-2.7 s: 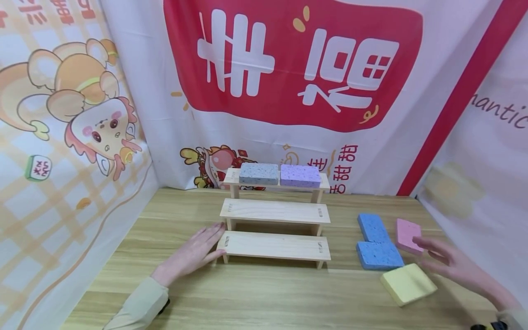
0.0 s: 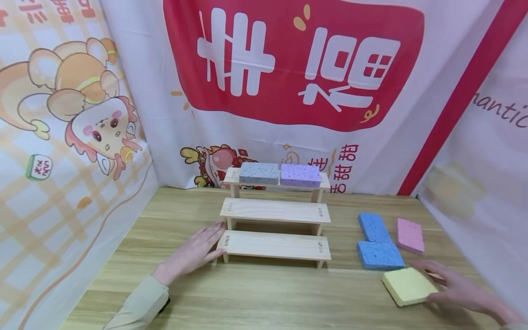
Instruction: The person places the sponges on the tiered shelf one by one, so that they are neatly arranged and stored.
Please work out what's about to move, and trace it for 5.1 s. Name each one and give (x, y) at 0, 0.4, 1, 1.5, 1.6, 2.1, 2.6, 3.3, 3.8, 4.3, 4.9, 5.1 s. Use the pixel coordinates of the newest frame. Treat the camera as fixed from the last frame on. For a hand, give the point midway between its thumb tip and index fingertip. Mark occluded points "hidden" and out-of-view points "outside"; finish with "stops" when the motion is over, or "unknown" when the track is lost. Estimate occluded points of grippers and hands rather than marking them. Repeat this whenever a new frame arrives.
yellow sponge: (409, 286) (411, 280) (397, 256) (383, 245) (379, 242) (361, 229) (341, 222) (318, 213) (302, 211) (290, 210) (276, 208) (272, 207)
right hand: (413, 280) (415, 276) (402, 258) (387, 247) (383, 244) (365, 231) (344, 221) (321, 214) (305, 212) (293, 210) (280, 208) (276, 207)

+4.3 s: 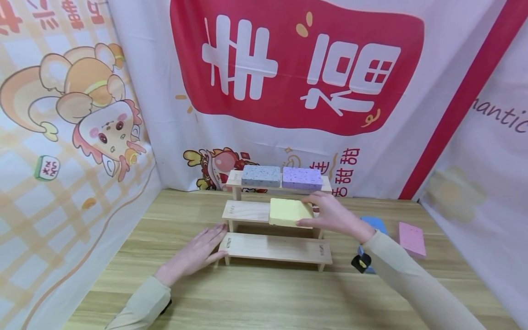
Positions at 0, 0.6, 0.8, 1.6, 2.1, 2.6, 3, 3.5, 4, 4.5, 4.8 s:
yellow sponge: (291, 212) (278, 210) (274, 209) (264, 207) (261, 206) stops
right hand: (294, 212) (281, 210) (278, 209) (267, 207) (264, 207) (262, 208) (262, 208) (262, 207) (264, 207) (276, 209) (285, 213)

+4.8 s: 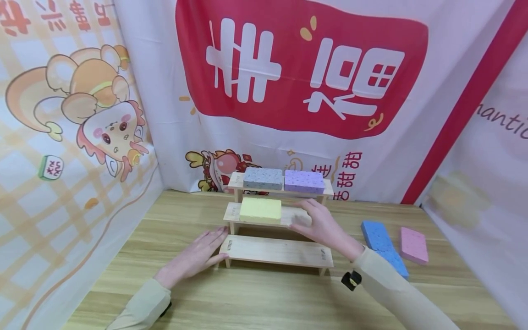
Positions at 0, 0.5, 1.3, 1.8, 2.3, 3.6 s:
right hand: (287, 215) (309, 215) (356, 216) (379, 221) (397, 228) (409, 243)

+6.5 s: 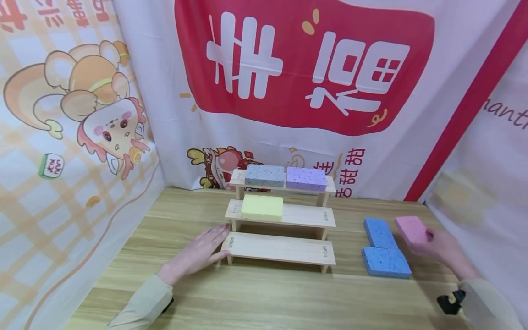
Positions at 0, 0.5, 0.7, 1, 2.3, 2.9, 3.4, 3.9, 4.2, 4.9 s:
pink sponge: hidden (399, 229) (396, 228) (391, 227) (367, 222) (353, 219) (335, 216) (322, 214) (315, 213) (308, 212)

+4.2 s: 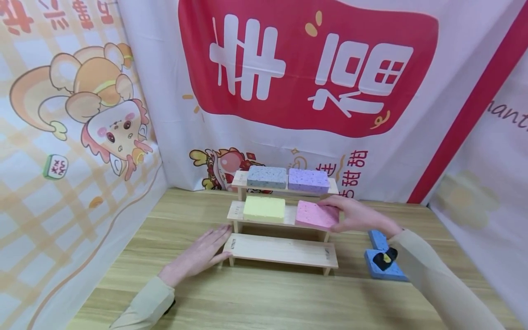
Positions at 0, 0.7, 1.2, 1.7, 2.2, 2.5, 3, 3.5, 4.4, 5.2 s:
right hand: (317, 217) (310, 215) (308, 214) (307, 214) (307, 214) (307, 213) (311, 213) (322, 214) (362, 231) (391, 249)

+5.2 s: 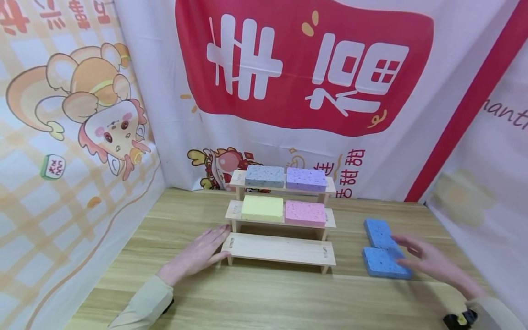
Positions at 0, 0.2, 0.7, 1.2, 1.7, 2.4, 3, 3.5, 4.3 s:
blue sponge: (387, 262) (387, 262) (387, 262) (385, 264) (385, 266) (383, 265) (381, 264) (378, 261) (367, 258)
right hand: (388, 247) (392, 250) (395, 258) (394, 259) (391, 264) (389, 268) (388, 266) (386, 262) (375, 260)

